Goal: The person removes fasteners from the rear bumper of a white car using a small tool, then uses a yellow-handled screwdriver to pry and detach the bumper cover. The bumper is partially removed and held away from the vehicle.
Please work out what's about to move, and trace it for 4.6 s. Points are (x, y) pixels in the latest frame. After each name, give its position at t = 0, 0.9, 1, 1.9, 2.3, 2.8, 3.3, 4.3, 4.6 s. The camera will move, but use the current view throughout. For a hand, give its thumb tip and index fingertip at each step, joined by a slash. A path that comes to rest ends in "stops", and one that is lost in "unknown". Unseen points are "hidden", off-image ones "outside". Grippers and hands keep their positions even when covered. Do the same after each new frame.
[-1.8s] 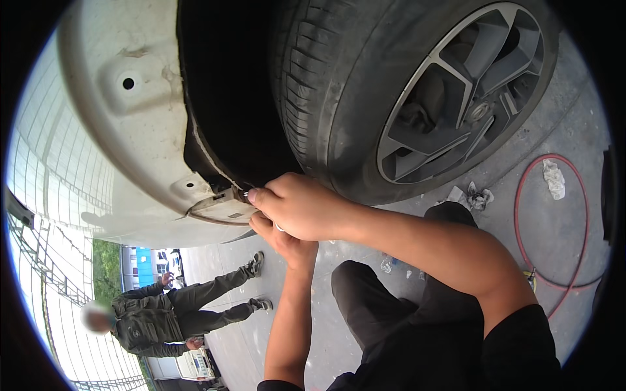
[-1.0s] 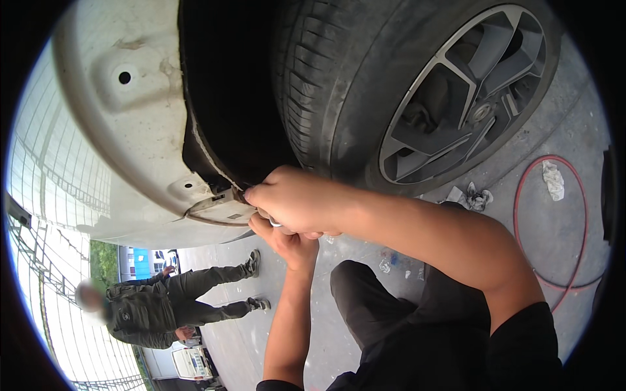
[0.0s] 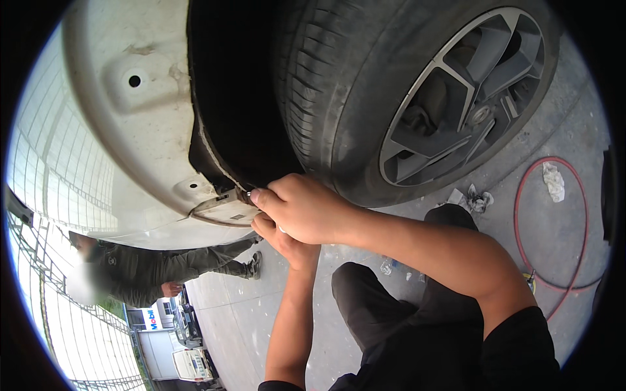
small bent metal offset screwdriver: (266, 210) (257, 192) (260, 191) (279, 213) (283, 210) (265, 185) (286, 218) (279, 209) (263, 184)
left hand: (305, 205)/(292, 203) (306, 205)/(289, 193) (305, 205)/(289, 193) (299, 207)/(276, 187) (306, 203)/(295, 200) (302, 203)/(286, 184) (301, 204)/(283, 186) (303, 204)/(295, 201) (303, 202)/(283, 185)
right hand: (255, 194)/(281, 217) (261, 195)/(285, 199) (265, 195)/(290, 200) (259, 188)/(283, 212) (261, 190)/(291, 214) (263, 187)/(283, 190) (269, 192)/(286, 215) (259, 189)/(279, 212) (263, 192)/(287, 198)

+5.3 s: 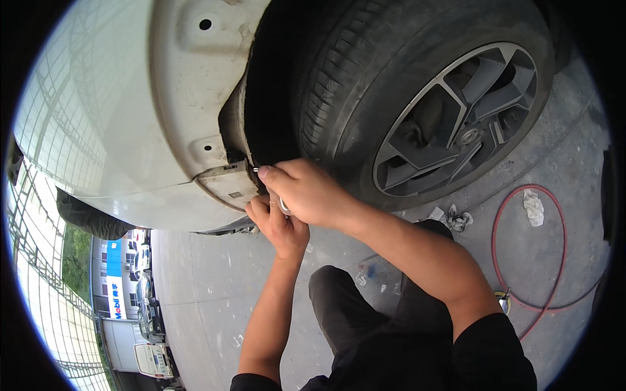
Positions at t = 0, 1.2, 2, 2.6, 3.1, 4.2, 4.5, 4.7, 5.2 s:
small bent metal offset screwdriver: (280, 200) (261, 168) (259, 172) (263, 174) (261, 174) (280, 199) (283, 198) (284, 195) (285, 194)
left hand: (294, 198)/(288, 195) (298, 193)/(287, 188) (314, 202)/(308, 203) (317, 192)/(310, 191) (323, 198)/(319, 200) (323, 198)/(314, 193) (322, 198)/(314, 193) (324, 202)/(319, 200) (323, 200)/(319, 201)
right hand: (263, 171)/(280, 197) (265, 168)/(285, 192) (263, 168)/(277, 196) (263, 178)/(283, 180) (263, 170)/(282, 196) (265, 172)/(283, 194) stops

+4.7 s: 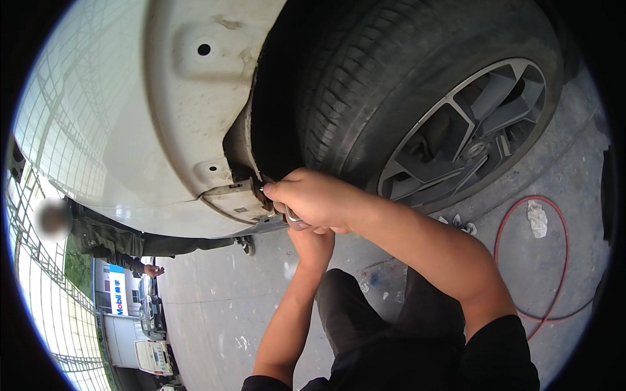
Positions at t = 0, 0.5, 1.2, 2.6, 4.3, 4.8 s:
small bent metal offset screwdriver: (288, 213) (288, 212) (287, 220) (281, 222) (288, 221) (280, 192)
left hand: (327, 214)/(323, 212) (327, 212)/(323, 213) (332, 213)/(324, 198) (326, 212)/(318, 203) (324, 211)/(310, 199) (327, 209)/(309, 197)

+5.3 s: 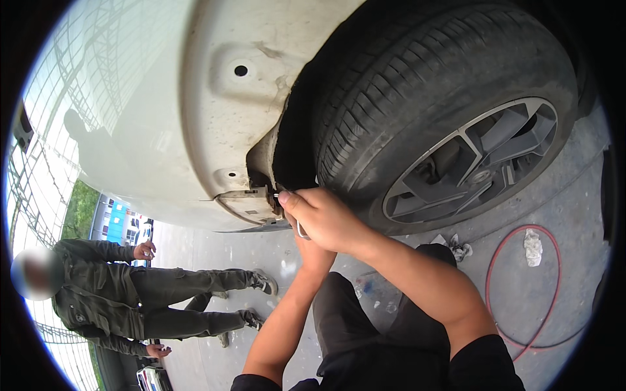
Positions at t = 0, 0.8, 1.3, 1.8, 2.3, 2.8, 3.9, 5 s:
small bent metal offset screwdriver: (297, 226) (309, 185) (307, 183) (305, 187) (304, 185) (315, 207) (310, 205) (326, 236)
left hand: (330, 216)/(311, 202) (338, 215)/(318, 200) (344, 216)/(340, 217) (352, 218)/(346, 213) (355, 217)/(347, 211) (349, 216)/(348, 216) (357, 215)/(351, 214) (350, 217)/(320, 178)
right hand: (282, 194)/(297, 223) (299, 192)/(296, 197) (296, 180)/(292, 196) (294, 178)/(294, 191) (293, 180)/(294, 191) (302, 179)/(300, 188) (301, 178)/(300, 185) (318, 208)/(314, 211)

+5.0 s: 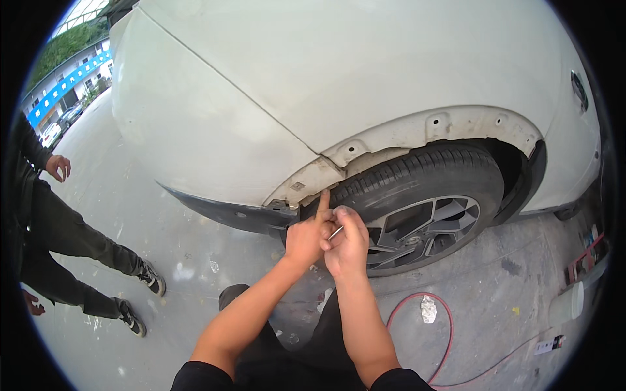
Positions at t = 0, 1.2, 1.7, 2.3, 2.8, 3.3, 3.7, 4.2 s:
small bent metal offset screwdriver: (335, 233) (315, 254) hidden hidden hidden (313, 204) (315, 214) (286, 194)
white rear bumper cover: (201, 137) (201, 137) (201, 137) (201, 137) (201, 137) (175, 112) (177, 117) (171, 102)
left hand: (325, 232)/(321, 191) (312, 242)/(310, 221) (329, 228)/(324, 199) (328, 223)/(325, 195) (266, 172)/(288, 157) (314, 173)/(339, 163) (322, 170)/(338, 163) (281, 147)/(304, 141)
right hand: (340, 208)/(334, 210) (327, 196)/(329, 203) (329, 195)/(331, 180) (355, 168)/(342, 166) (361, 169)/(346, 171) (366, 171)/(347, 171) (357, 169)/(343, 174) (356, 174)/(342, 178)

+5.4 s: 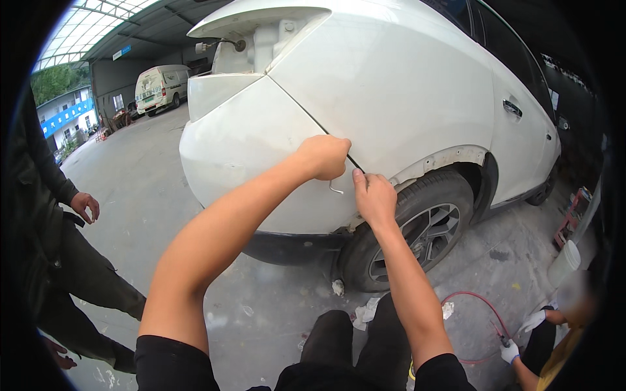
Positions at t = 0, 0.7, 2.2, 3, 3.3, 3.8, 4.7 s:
small bent metal offset screwdriver: (334, 188) (320, 191) (265, 168) (284, 115) (271, 115) (264, 104) hidden
white rear bumper cover: (249, 147) (247, 143) (232, 149) (252, 135) (249, 146) (261, 139) (256, 152)
left hand: (335, 162)/(337, 155) (331, 166)/(326, 166) (261, 169)/(265, 177) (243, 100)/(249, 101) (249, 113)/(255, 115) (254, 122)/(259, 127) (248, 126)/(256, 128)
right hand: (356, 171)/(365, 181) (340, 161)/(352, 175) (271, 149)/(272, 148) (277, 116)/(281, 125) (272, 115)/(280, 116) (273, 101)/(280, 101) (270, 111)/(275, 116)

